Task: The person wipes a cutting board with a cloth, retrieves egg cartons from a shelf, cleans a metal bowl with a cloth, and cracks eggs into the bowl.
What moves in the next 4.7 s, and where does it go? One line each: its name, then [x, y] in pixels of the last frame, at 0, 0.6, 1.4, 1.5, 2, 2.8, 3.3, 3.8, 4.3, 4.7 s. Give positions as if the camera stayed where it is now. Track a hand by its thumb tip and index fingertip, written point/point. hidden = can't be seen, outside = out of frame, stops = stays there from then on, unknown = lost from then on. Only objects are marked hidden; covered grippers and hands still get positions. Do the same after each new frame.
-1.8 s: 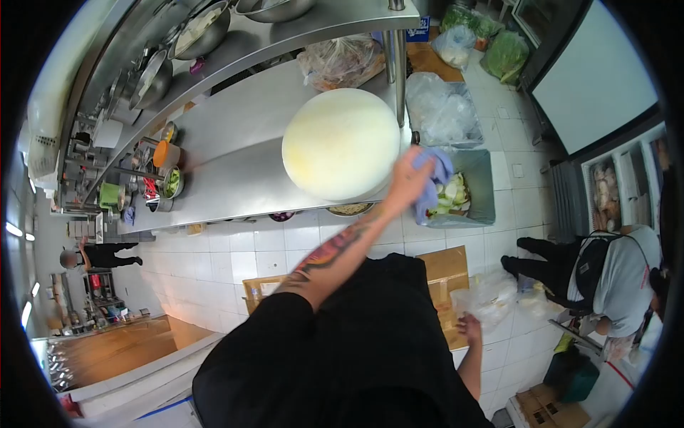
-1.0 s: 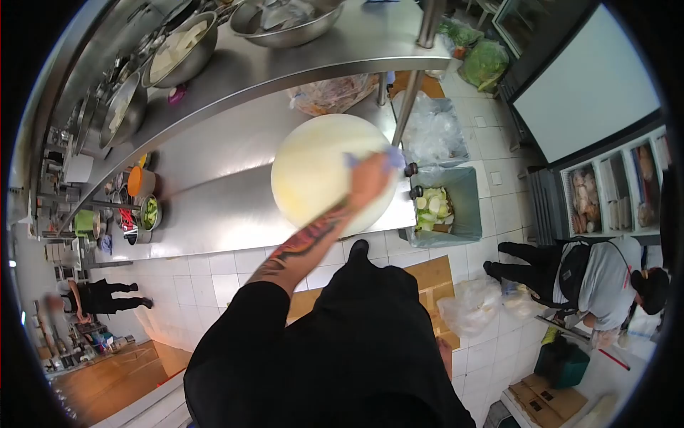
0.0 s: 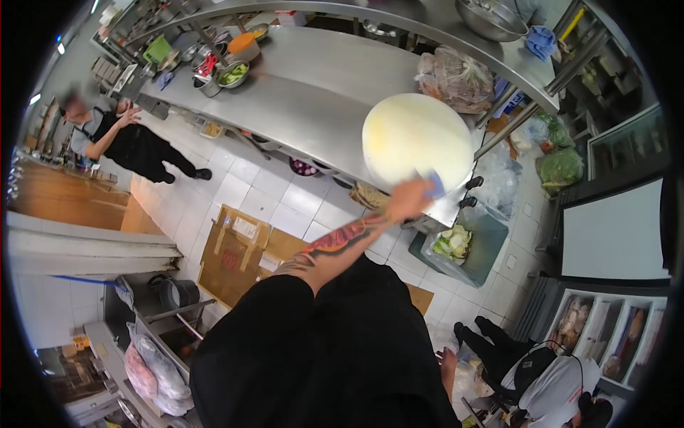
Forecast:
blue cloth: [433, 186] [270, 101] [263, 103] stops
empty cardboard egg tray: hidden [380, 207] [380, 207] [380, 207] [380, 204] [381, 198] [378, 203] [376, 207] [346, 235] [297, 239]
left hand: [428, 199]/[430, 188] [266, 92]/[273, 90] [318, 226]/[316, 221] [326, 210]/[323, 204] [361, 178]/[364, 180] [352, 185]/[356, 190] [362, 187]/[366, 190] [365, 185]/[369, 189] [326, 217]/[326, 223] [296, 220]/[304, 229]
right hand: [446, 346]/[444, 346] [417, 339]/[415, 338] [346, 321]/[344, 324] [359, 297]/[356, 300] [395, 215]/[402, 222] [395, 211]/[401, 218] [392, 214]/[397, 223] [389, 216]/[390, 219] [354, 261]/[362, 264] [320, 279]/[337, 275]

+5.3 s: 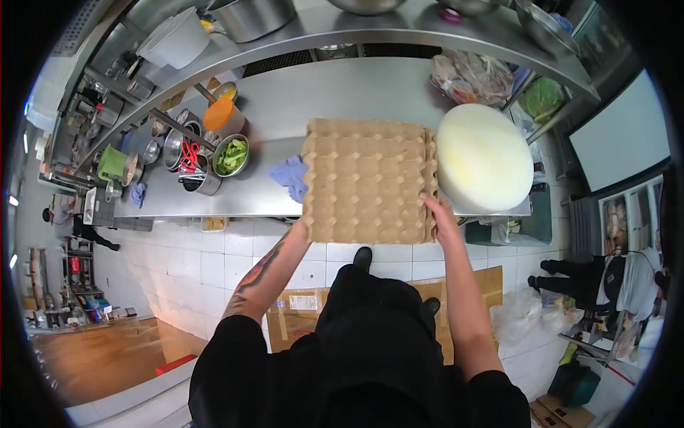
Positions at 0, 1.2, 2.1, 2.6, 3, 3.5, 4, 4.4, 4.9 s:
blue cloth: [289, 177] [225, 192] [221, 195] stops
empty cardboard egg tray: [367, 182] [363, 154] [303, 103] [294, 123] [294, 123] [294, 123] [294, 123] hidden hidden
empty cardboard egg tray: [432, 177] hidden [357, 142] [270, 60] [286, 91] [264, 67] [264, 67] [264, 67] [278, 109]
cardboard tray with white eggs: hidden hidden hidden [350, 178] [350, 178] [377, 156] [354, 152] [289, 98] [307, 111]
left hand: [327, 181]/[350, 180] [220, 194]/[210, 187] [280, 108]/[273, 105] [313, 143]/[300, 124] [271, 116]/[266, 106] [349, 161]/[352, 164] [322, 173]/[318, 166] [258, 92]/[263, 96] [272, 111]/[277, 112]
right hand: [421, 196]/[419, 192] [416, 182]/[422, 174] [422, 191]/[435, 184] [391, 134]/[409, 120] [433, 173]/[442, 167] [426, 181]/[434, 181] [404, 180]/[414, 174] [320, 79]/[327, 80] [342, 103]/[345, 105]

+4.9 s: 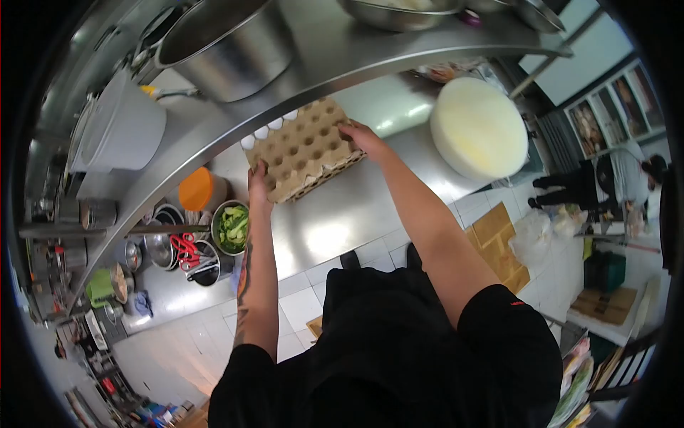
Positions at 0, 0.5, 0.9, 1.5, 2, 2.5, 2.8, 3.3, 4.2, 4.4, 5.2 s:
empty cardboard egg tray: [326, 178] [501, 252] hidden hidden hidden hidden hidden hidden hidden hidden hidden
cardboard tray with white eggs: [302, 148] [410, 174] stops
deep metal bowl: hidden hidden hidden [643, 210] [643, 210] [643, 210] [643, 210] [641, 208] [645, 208] [649, 210] [640, 266]
left hand: [260, 161]/[262, 159] [355, 190]/[356, 181] [418, 232]/[408, 237] [606, 242]/[605, 239] [624, 280]/[624, 280] [649, 210]/[648, 207] [637, 202]/[638, 197] [638, 205]/[639, 196] [640, 199]/[640, 195] [645, 202]/[645, 200] [633, 269]/[631, 274]
right hand: [339, 126]/[337, 125] [453, 187]/[455, 172] [543, 273]/[542, 272] [571, 345]/[568, 343] [632, 298]/[631, 296] [645, 240]/[645, 237] [644, 219]/[642, 219] [640, 213]/[639, 211] [646, 215]/[647, 214] [650, 217]/[650, 215] [638, 269]/[640, 265]

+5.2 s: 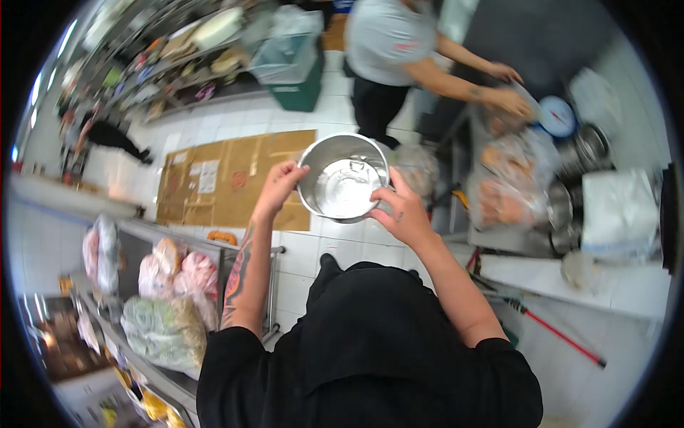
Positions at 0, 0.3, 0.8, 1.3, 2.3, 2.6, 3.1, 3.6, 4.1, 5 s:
deep metal bowl: [343, 177] [234, 180] [223, 79] outside [232, 35] [227, 40] [226, 42] [231, 47] [228, 35] [226, 13]
left hand: [306, 166]/[299, 179] [193, 190]/[203, 199] [174, 209]/[181, 210] [151, 159]/[157, 160] [167, 134]/[168, 140] [163, 88]/[165, 90] [169, 116]/[170, 120] [176, 107]/[177, 111] [165, 86]/[167, 88] [169, 43]/[178, 44]
right hand: [371, 217]/[374, 198] [262, 197]/[259, 187] [235, 62]/[237, 69] [267, 3]/[264, 10] [225, 34]/[219, 41] [217, 43]/[213, 48] [225, 27]/[224, 28] [234, 29]/[230, 32] [230, 14]/[228, 19] [186, 33]/[187, 32]

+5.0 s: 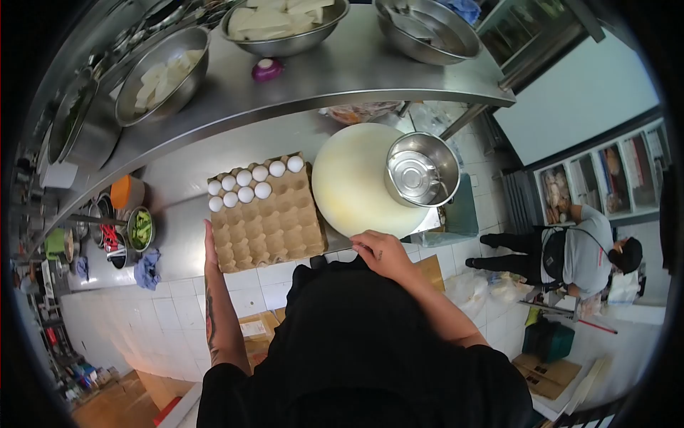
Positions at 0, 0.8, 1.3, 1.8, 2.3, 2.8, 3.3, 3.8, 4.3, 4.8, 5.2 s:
blue cloth: [147, 269] [153, 265] [244, 266] [418, 182] [407, 222] [393, 236] [380, 248] [369, 259] [336, 208] [234, 242] [190, 245]
deep metal bowl: [422, 170] [422, 170] [422, 170] [407, 166] [409, 207] [394, 225] [392, 237] [392, 235] [387, 236] [368, 237] [368, 238]
left hand: [206, 220]/[231, 214] [157, 277]/[150, 276] [234, 298]/[224, 295] [397, 245]/[394, 236] [380, 245]/[395, 227] [374, 303]/[347, 249] [386, 315]/[351, 261] [409, 295]/[352, 251] [375, 272]/[343, 243] [330, 267]/[335, 253] [335, 251]/[347, 243]
right hand: [357, 248]/[355, 241] [371, 251]/[361, 247] [295, 300]/[272, 260] [437, 156]/[431, 145] [404, 238]/[393, 231] [366, 273]/[355, 252] [363, 287]/[349, 263] [370, 278]/[356, 262] [375, 272]/[360, 267] [218, 293]/[200, 277] [361, 210]/[369, 174]

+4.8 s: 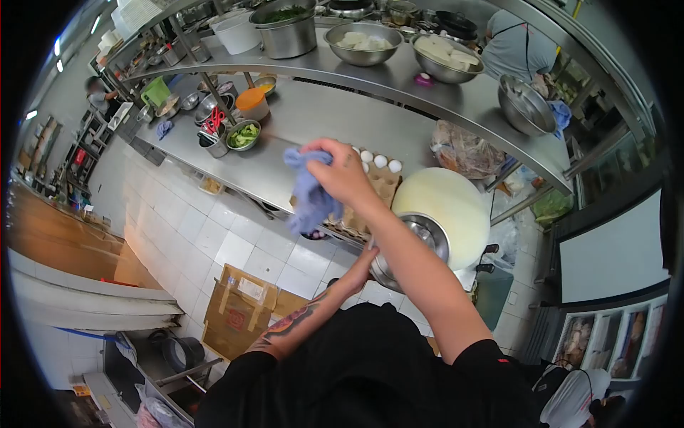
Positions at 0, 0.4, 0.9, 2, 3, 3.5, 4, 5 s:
blue cloth: [310, 193] [274, 172] stops
deep metal bowl: [415, 248] [417, 243] [486, 226] stops
white egg: [394, 166] [394, 166] [394, 166] [426, 201] [520, 218] [508, 215] hidden hidden
white egg: [381, 160] [381, 160] [381, 160] [381, 160] [381, 145] [405, 166] [509, 226] [521, 215]
white egg: [367, 156] [367, 156] [367, 156] [369, 157] hidden hidden [496, 215] [476, 205]
white egg: [361, 168] [361, 168] [361, 168] hidden [380, 162] [392, 180] [413, 190] [459, 214]
left hand: [376, 243]/[383, 244] [390, 230]/[399, 238] [464, 216]/[461, 217] [366, 162]/[378, 152] [381, 169]/[389, 158] [402, 157]/[410, 165] [515, 214]/[508, 223] [479, 195]/[482, 199]
right hand: [311, 165]/[305, 152] [432, 195]/[450, 174] [506, 242]/[503, 241] [427, 201]/[429, 187] [519, 216]/[523, 211] [506, 217]/[513, 209] [531, 238]/[547, 227] [519, 213]/[524, 207]

